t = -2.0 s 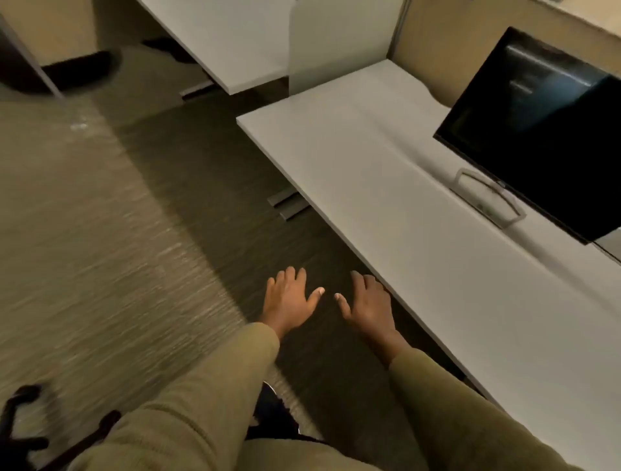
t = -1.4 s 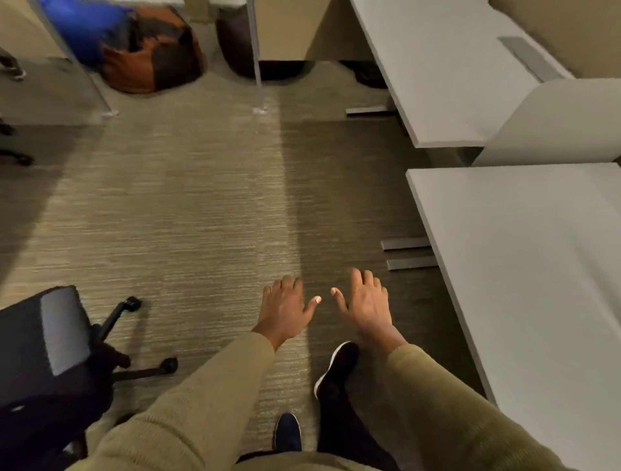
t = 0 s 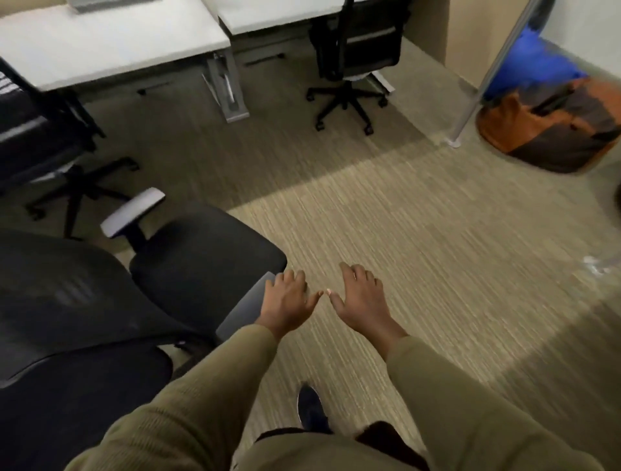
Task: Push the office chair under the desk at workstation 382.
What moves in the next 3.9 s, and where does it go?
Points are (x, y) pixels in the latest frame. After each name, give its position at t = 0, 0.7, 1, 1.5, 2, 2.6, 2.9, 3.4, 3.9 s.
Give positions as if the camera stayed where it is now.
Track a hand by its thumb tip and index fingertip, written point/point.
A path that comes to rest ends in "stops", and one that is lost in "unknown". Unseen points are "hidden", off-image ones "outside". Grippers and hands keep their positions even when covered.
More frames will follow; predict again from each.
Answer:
black mesh office chair: (146, 286) (146, 286) (146, 286) (136, 289) (125, 289) (183, 254) (230, 235) (340, 219) (441, 228)
left hand: (320, 289)/(302, 282) (207, 249)/(183, 253) (126, 225)/(101, 233) (12, 233)/outside outside (94, 205)/(44, 182) (177, 187)/(130, 161) (317, 170)/(279, 139) (440, 172)/(409, 139)
right hand: (329, 290)/(343, 265) (251, 269)/(251, 242) (180, 280)/(183, 251) outside outside (88, 307)/(91, 244) (168, 275)/(180, 218) (314, 245)/(330, 200) (436, 242)/(454, 206)

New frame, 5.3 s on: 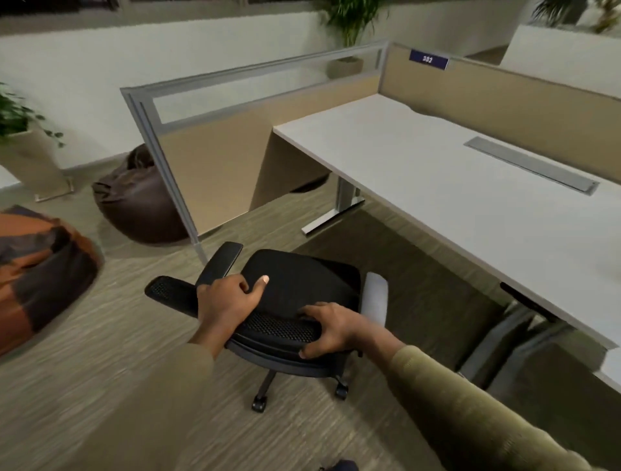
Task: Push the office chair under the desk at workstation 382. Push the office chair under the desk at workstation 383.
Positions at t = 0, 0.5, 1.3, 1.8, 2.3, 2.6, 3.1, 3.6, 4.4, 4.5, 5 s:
black mesh office chair: (286, 311) (320, 273) (349, 234) (340, 229) (348, 231) (339, 228) (383, 259) stops
left hand: (270, 272)/(247, 294) (316, 209)/(294, 226) (353, 160)/(337, 173) (346, 151)/(331, 163) (357, 158)/(342, 168) (390, 174)/(372, 182) (484, 273)/(468, 264) outside unknown
right hand: (303, 345)/(298, 311) (336, 263)/(336, 249) (368, 189)/(379, 178) (354, 181)/(364, 168) (361, 181)/(380, 171) (375, 185)/(397, 180) (458, 274)/(498, 273) outside unknown

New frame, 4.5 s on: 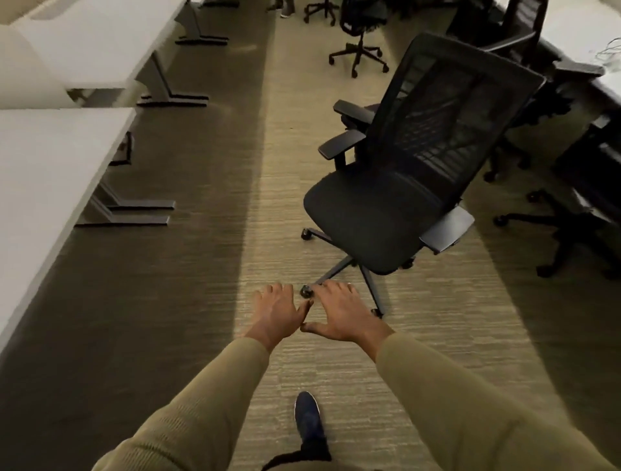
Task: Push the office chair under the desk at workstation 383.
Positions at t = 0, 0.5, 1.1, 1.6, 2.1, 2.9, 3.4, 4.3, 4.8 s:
black mesh office chair: (403, 185) (403, 185) (403, 185) (403, 185) (403, 185) (403, 169) (388, 181) (324, 249) (272, 276)
left hand: (309, 300)/(287, 296) (379, 259)/(358, 254) (476, 216)/(448, 214) (475, 171)/(450, 171) (460, 130)/(442, 133) (496, 57)/(471, 72) (490, 74)/(460, 75) (429, 161)/(393, 148) (354, 191)/(324, 189)
right hand: (301, 325)/(313, 286) (378, 273)/(391, 245) (484, 229)/(482, 201) (491, 172)/(483, 162) (478, 111)/(460, 105) (482, 55)/(465, 69) (468, 58)/(452, 72) (407, 128)/(392, 137) (323, 143)/(316, 149)

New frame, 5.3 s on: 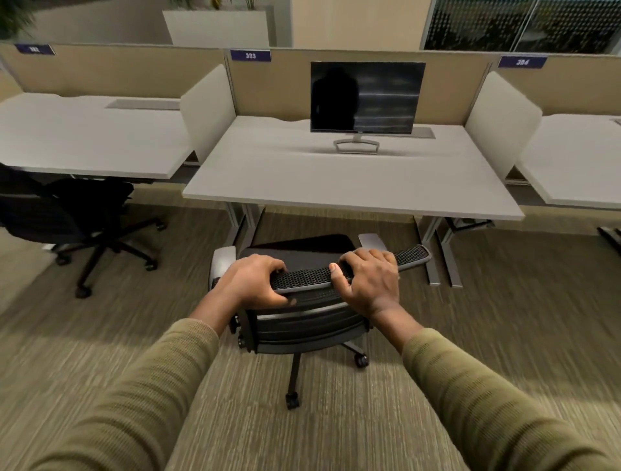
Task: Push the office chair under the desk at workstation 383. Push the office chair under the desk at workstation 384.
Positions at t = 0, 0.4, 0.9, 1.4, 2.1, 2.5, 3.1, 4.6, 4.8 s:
black mesh office chair: (306, 301) (292, 250) (282, 221) (278, 220) (292, 229) stops
left hand: (292, 296)/(287, 276) (280, 227)/(276, 218) (265, 189)/(265, 181) (261, 187)/(258, 179) (318, 219)/(323, 176) (377, 303)/(391, 250) outside/(598, 458) unknown
right hand: (333, 261)/(343, 265) (312, 200)/(322, 208) (295, 166)/(305, 176) (288, 163)/(299, 173) (316, 213)/(330, 186) (376, 298)/(401, 268) outside unknown

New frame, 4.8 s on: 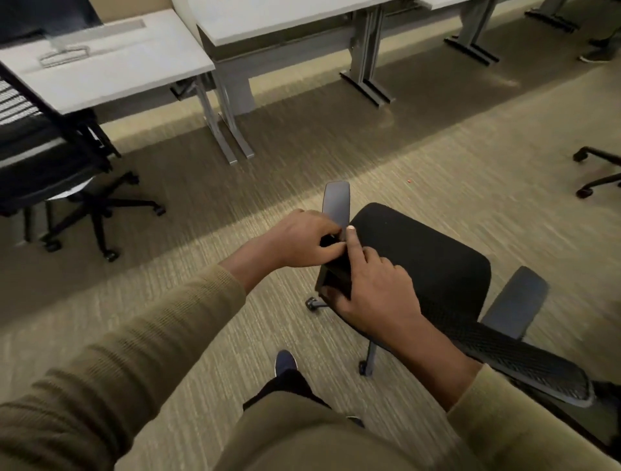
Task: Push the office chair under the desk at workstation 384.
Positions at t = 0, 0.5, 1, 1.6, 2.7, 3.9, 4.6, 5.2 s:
black mesh office chair: (427, 301) (463, 277) (445, 213) (421, 100) (402, 10) outside outside outside
left hand: (348, 245)/(327, 248) (361, 244)/(336, 251) (339, 193)/(320, 205) (356, 121)/(341, 134) (375, 36)/(363, 54) (320, 4)/outside (297, 1)/outside (302, 2)/(299, 0)
right hand: (327, 283)/(357, 234) (351, 273)/(365, 261) (334, 221)/(348, 210) (357, 140)/(365, 137) (387, 55)/(378, 47) outside outside outside

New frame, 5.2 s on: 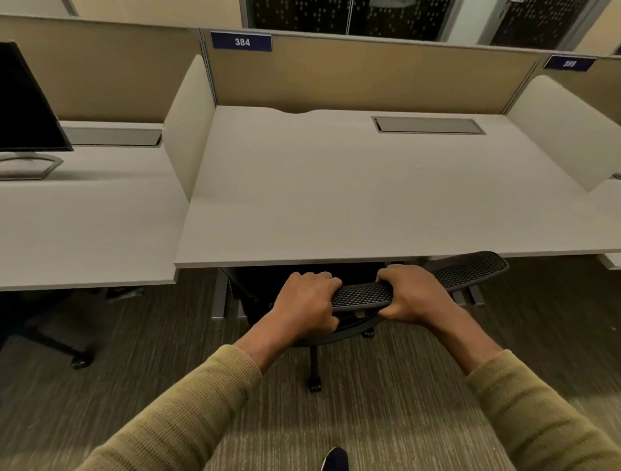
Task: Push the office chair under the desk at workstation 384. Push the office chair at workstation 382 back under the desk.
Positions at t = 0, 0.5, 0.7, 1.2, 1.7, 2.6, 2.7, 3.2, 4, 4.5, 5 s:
black mesh office chair: (340, 306) (362, 298) (370, 298) (369, 298) (373, 304) (379, 301) (378, 304) (371, 287) stops
left hand: (338, 313)/(336, 295) (357, 306)/(353, 288) (361, 305)/(356, 283) (357, 303)/(354, 273) (365, 311)/(357, 284) (353, 296)/(342, 258) (349, 297)/(337, 259) (304, 318)/(287, 268) (135, 395)/(115, 345) (41, 383)/(15, 341) outside
right hand: (369, 310)/(380, 293) (390, 303)/(398, 287) (392, 301)/(399, 283) (393, 299)/(390, 274) (388, 308)/(389, 276) (367, 308)/(375, 265) (363, 311)/(371, 267) (300, 343)/(310, 294) (116, 419)/(145, 358) (19, 401)/(55, 346) outside

